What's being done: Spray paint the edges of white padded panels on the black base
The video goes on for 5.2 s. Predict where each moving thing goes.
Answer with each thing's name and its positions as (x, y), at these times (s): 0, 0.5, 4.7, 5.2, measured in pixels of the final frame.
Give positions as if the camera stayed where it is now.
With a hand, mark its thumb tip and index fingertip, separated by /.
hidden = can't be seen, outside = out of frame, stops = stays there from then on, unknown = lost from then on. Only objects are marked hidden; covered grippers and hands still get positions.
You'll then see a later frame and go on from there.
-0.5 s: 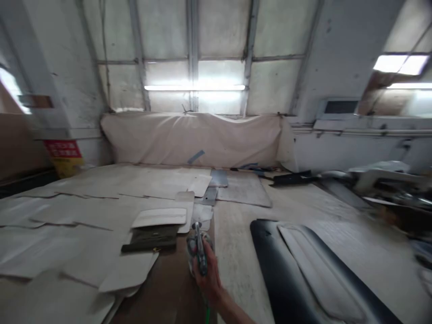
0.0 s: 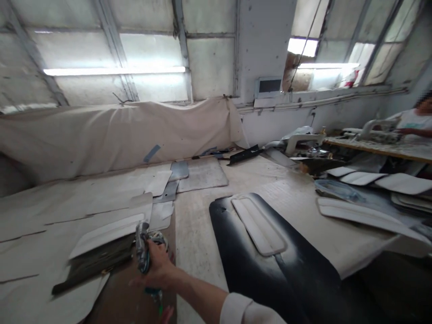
white padded panel with olive fabric: (258, 225) (258, 225) hidden (418, 183)
right hand: (129, 296)/(144, 243) (261, 249)/(255, 235) unknown

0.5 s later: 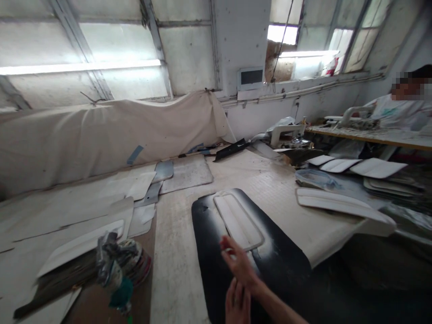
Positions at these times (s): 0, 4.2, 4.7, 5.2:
white padded panel with olive fabric: (238, 220) hidden (384, 169) (330, 165)

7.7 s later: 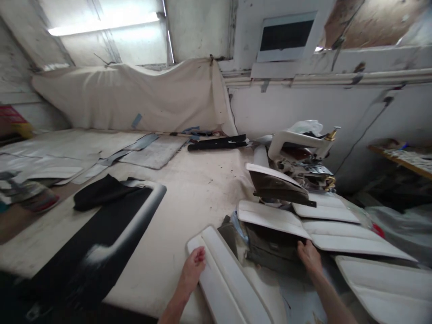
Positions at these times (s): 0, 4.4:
white padded panel with olive fabric: (271, 221) (139, 202)
white padded panel with olive fabric: (223, 281) (61, 215)
black masking sheet: (105, 193) (101, 161)
left hand: (208, 263)/(206, 251) (31, 136)/(42, 136)
right hand: (302, 242)/(304, 240) (64, 220)/(75, 223)

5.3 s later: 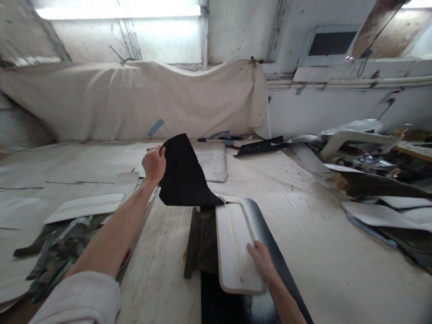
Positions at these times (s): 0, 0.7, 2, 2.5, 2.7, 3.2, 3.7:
black masking sheet: (184, 175) (184, 174) (181, 177) (180, 178) (180, 179) (180, 179) (173, 192)
left hand: (163, 149)/(164, 149) (165, 149)/(166, 149) (162, 153)/(163, 155) (161, 152)/(163, 154) (161, 153)/(162, 155) (161, 153)/(163, 154) (162, 166)/(165, 169)
right hand: (249, 244)/(251, 252) (249, 244)/(252, 252) (222, 252)/(219, 241) (223, 249)/(217, 247) (224, 245)/(217, 245) (225, 253)/(220, 248) (226, 248)/(220, 237)

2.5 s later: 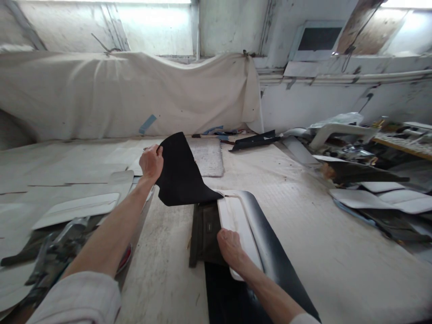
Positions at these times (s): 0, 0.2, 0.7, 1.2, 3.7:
white padded panel with olive fabric: (238, 233) (238, 233) (238, 235) (236, 238) (215, 220)
black masking sheet: (181, 174) (181, 174) (181, 174) (176, 186) (191, 249)
left hand: (161, 148)/(162, 150) (160, 149)/(161, 150) (161, 148)/(162, 150) (164, 161)/(166, 164) (206, 217)/(213, 199)
right hand: (226, 239)/(220, 238) (227, 235)/(220, 236) (228, 243)/(223, 239) (229, 238)/(222, 229) (205, 233)/(202, 233)

